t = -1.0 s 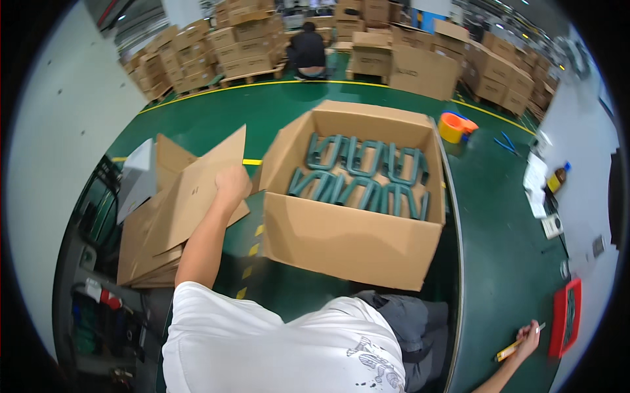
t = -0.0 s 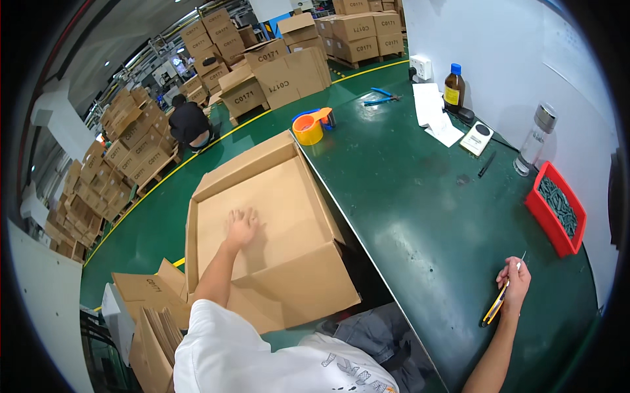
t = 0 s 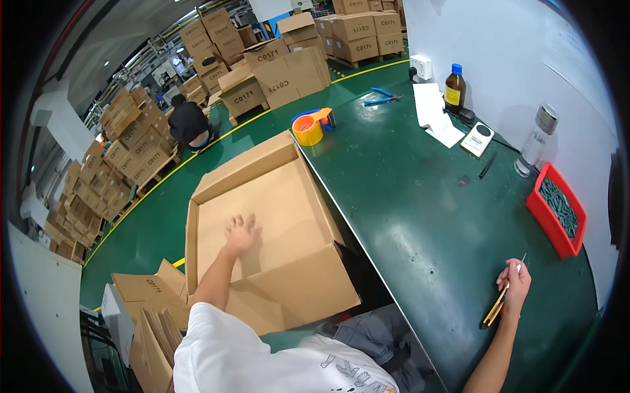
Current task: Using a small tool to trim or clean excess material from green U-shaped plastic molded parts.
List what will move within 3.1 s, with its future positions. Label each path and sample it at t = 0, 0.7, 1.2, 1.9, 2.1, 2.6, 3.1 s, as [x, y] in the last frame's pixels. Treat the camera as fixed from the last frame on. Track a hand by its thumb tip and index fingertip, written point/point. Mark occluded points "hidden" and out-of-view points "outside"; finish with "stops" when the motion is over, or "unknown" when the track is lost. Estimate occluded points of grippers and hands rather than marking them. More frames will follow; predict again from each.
yellow utility knife: [500, 300] [509, 279] hidden [561, 282] [532, 266] [502, 278] [503, 273]
green U-shaped plastic part: hidden hidden hidden [527, 269] [502, 241] [492, 223] [498, 220]
left hand: [258, 226]/[251, 214] [448, 196]/[458, 196] [484, 253]/[488, 257] [494, 217]/[505, 247] [480, 207]/[492, 222] [466, 207]/[478, 214] [478, 215]/[484, 213]
right hand: [514, 260]/[507, 263] [504, 275]/[507, 271] unknown

